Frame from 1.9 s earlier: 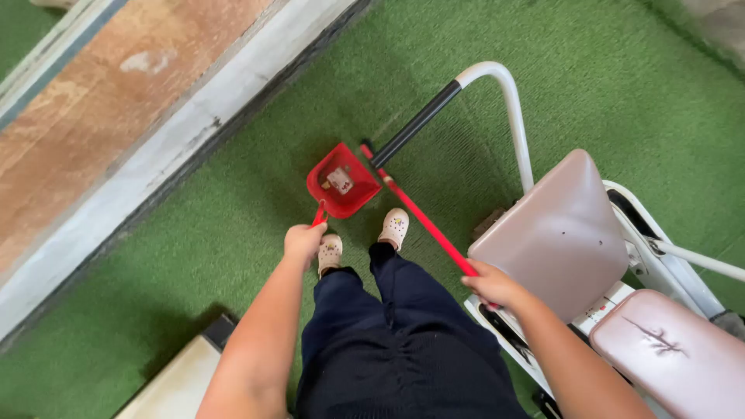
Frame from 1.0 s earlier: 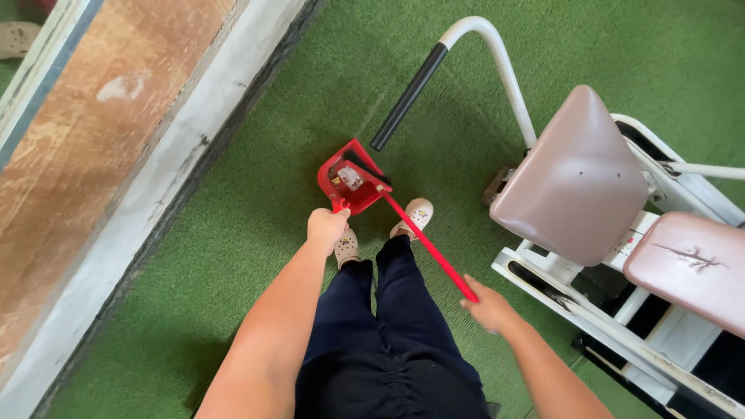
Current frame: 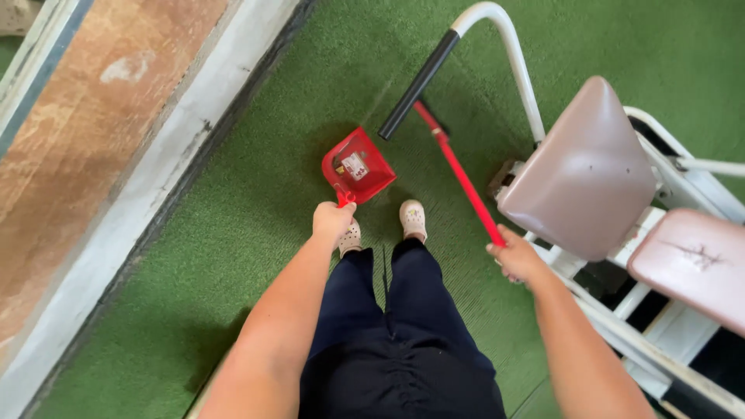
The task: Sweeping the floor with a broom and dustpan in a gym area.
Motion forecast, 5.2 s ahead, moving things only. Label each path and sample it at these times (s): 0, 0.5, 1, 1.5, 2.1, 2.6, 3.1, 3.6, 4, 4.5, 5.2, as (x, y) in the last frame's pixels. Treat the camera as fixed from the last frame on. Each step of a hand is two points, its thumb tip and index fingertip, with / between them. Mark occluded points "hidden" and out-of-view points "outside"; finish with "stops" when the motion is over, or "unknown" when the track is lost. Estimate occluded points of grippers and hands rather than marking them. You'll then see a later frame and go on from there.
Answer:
red broom with black bristles: (459, 172) (426, 180) (492, 136) (427, 182) (413, 214) (352, 273) (370, 257) (376, 223) (321, 288) (339, 139) (283, 172)
red long-handled dustpan: (356, 170) (363, 172) (343, 211) (294, 267) (270, 289) (263, 294) (262, 292) (261, 293) (255, 296) (219, 265) (213, 245)
left hand: (353, 205)/(350, 219) (372, 217)/(371, 230) (340, 285)/(342, 288) (315, 309)/(319, 317) (282, 328)/(286, 338) (284, 320)/(283, 323) (283, 318)/(281, 321) (279, 320)/(281, 326) (259, 324)/(263, 335) (245, 293)/(251, 303) (236, 275)/(243, 283)
right hand: (489, 248)/(500, 223) (468, 240)/(466, 211) (572, 141)/(574, 143) (453, 222)/(460, 220) (494, 270)/(488, 246) (424, 324)/(418, 290) (415, 309)/(410, 283) (425, 284)/(424, 259) (390, 338)/(387, 306) (392, 186)/(390, 169) (378, 175)/(368, 154)

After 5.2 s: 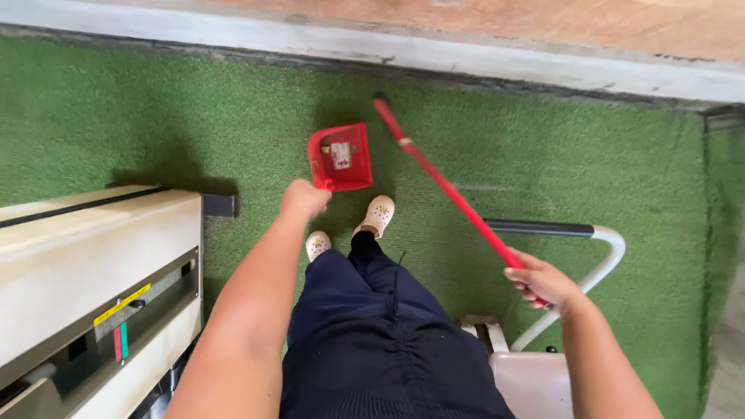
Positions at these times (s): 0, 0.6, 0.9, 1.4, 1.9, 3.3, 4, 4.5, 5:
red broom with black bristles: (443, 184) (394, 206) (421, 203) (405, 215) (434, 213) (544, 173) (383, 114) (563, 128) (399, 109)
red long-handled dustpan: (339, 158) (341, 156) (336, 156) (318, 155) (304, 151) (329, 74) (343, 59) (334, 62) (324, 71)
left hand: (326, 194)/(321, 204) (337, 187)/(332, 195) (326, 192)/(319, 198) (305, 194)/(301, 201) (284, 181)/(274, 193) (313, 110)/(303, 124) (325, 86)/(316, 100) (316, 99)/(309, 110) (308, 110)/(296, 121)
right hand: (505, 272)/(504, 247) (426, 274)/(431, 249) (485, 288)/(482, 269) (416, 282)/(425, 265) (439, 300)/(456, 278) (551, 219)/(548, 223) (435, 177)/(432, 159) (587, 169)/(587, 174) (457, 170)/(458, 160)

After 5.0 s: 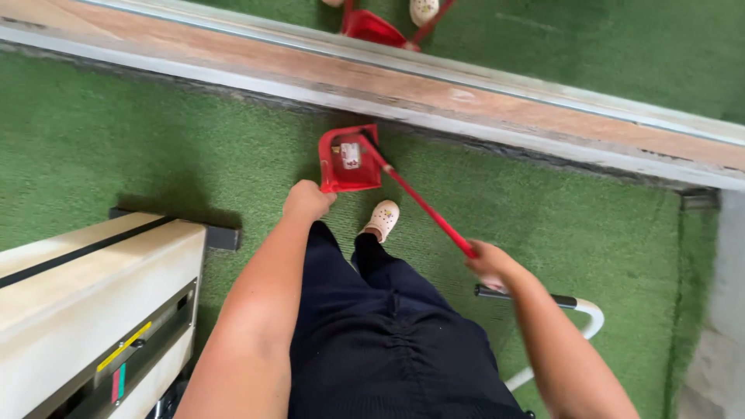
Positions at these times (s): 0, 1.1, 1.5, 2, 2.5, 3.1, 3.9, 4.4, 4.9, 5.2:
red broom with black bristles: (413, 194) (334, 181) (433, 201) (310, 173) (451, 194) (361, 181) (322, 184) (333, 162) (306, 132) (310, 169)
red long-handled dustpan: (349, 159) (260, 127) (259, 124) (250, 121) (248, 121) (248, 123) (245, 134) (218, 180) (215, 251) (237, 275)
left hand: (331, 195)/(318, 201) (262, 148)/(249, 146) (259, 143)/(247, 141) (253, 141)/(238, 142) (248, 143)/(236, 144) (243, 147)/(231, 146) (231, 164)/(218, 162) (213, 245)/(215, 264) (232, 319)/(240, 331) (253, 318)/(261, 334)
right hand: (463, 261)/(463, 248) (353, 263)/(365, 234) (443, 279)/(459, 257) (335, 247)/(347, 221) (446, 244)/(452, 240) (396, 265)/(405, 250) (356, 255)/(359, 240) (400, 190)/(404, 188) (353, 143)/(359, 139) (360, 207)/(361, 181)

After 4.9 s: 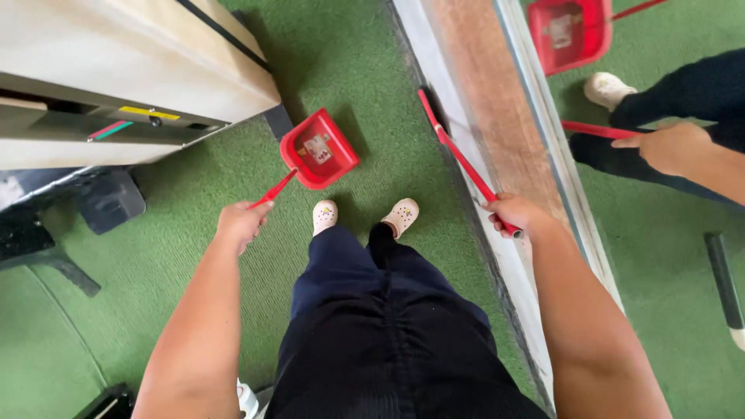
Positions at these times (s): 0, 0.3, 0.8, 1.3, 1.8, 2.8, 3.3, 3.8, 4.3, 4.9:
red broom with black bristles: (462, 161) (421, 175) (358, 208) (371, 212) (343, 191) outside (345, 95) outside (333, 82) (312, 65)
red long-handled dustpan: (318, 151) (302, 178) (284, 176) (272, 169) (258, 169) (302, 110) (299, 117) (299, 129) (293, 133) (294, 135)
left hand: (272, 204)/(266, 217) (276, 216)/(267, 232) (254, 205)/(244, 220) (254, 205)/(246, 215) (237, 206)/(231, 221) (304, 164)/(312, 173) (292, 153)/(301, 162) (295, 184)/(304, 194) (285, 166)/(293, 177) (296, 186)/(303, 195)
right hand: (481, 205)/(483, 205) (420, 236)/(438, 221) (400, 287)/(410, 259) (361, 273)/(378, 258) (379, 266)/(393, 240) (350, 3)/outside (412, 73)/(401, 79) (366, 7)/(363, 3) (400, 57)/(380, 69) (355, 73)/(380, 88)

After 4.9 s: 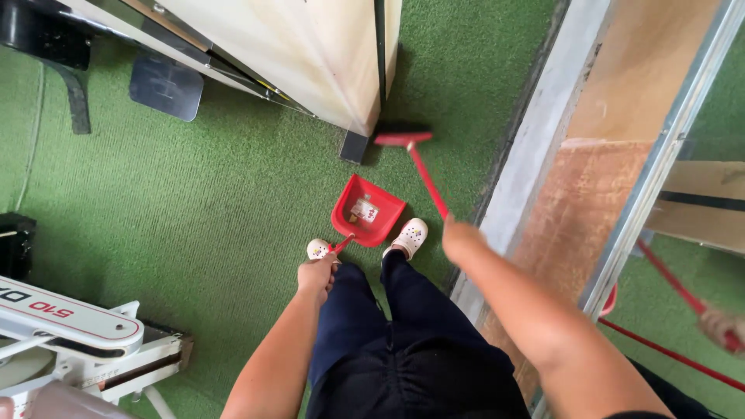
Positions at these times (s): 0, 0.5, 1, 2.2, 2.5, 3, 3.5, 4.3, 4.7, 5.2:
red broom with black bristles: (424, 175) (440, 228) (458, 253) (351, 258) (284, 238) (421, 275) (312, 237) (375, 285) (230, 226) (253, 188)
red long-handled dustpan: (365, 213) (349, 222) (275, 193) (262, 173) (261, 169) (265, 168) (270, 173) (218, 165) (212, 166) (184, 144)
left hand: (333, 253)/(333, 265) (276, 254)/(270, 268) (208, 197)/(192, 207) (218, 193)/(209, 198) (222, 187)/(210, 194) (222, 184)/(211, 191) (236, 188)/(225, 197) (154, 157)/(134, 163) (154, 161)/(137, 166) (115, 134)/(95, 141)
right hand: (449, 215)/(454, 234) (491, 305)/(487, 282) (452, 299)/(457, 299) (310, 313)/(316, 316) (279, 309)/(299, 293) (403, 318)/(410, 320) (303, 300)/(323, 282) (339, 324)/(339, 330) (201, 286)/(220, 279) (225, 249)/(231, 248)

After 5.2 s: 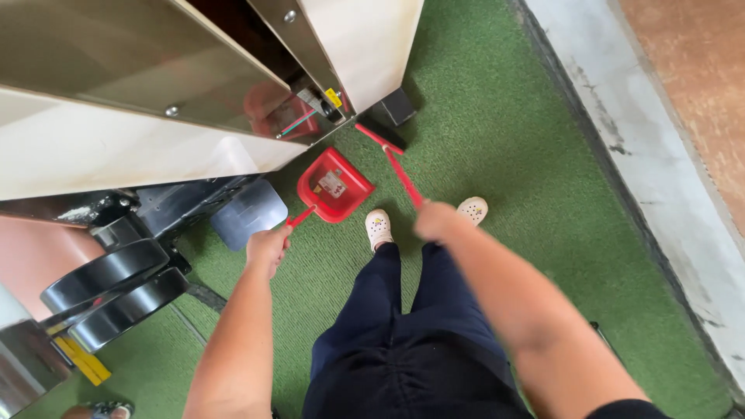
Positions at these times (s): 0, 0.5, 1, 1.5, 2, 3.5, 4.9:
red broom with black bristles: (399, 171) (412, 175) (370, 204) (356, 203) (393, 171) (475, 178) (402, 178)
red long-handled dustpan: (333, 186) (327, 184) (314, 187) (314, 187) (316, 185) (309, 188) (307, 188)
left hand: (290, 227)/(286, 244) (275, 221)/(271, 236) (287, 218)/(283, 234) (288, 220)/(284, 235) stops
right hand: (432, 231)/(432, 228) (450, 232)/(451, 209) (413, 252)/(414, 232) (380, 255)/(387, 233) (425, 231)/(432, 212) (506, 248)/(513, 223) (441, 238)/(442, 215)

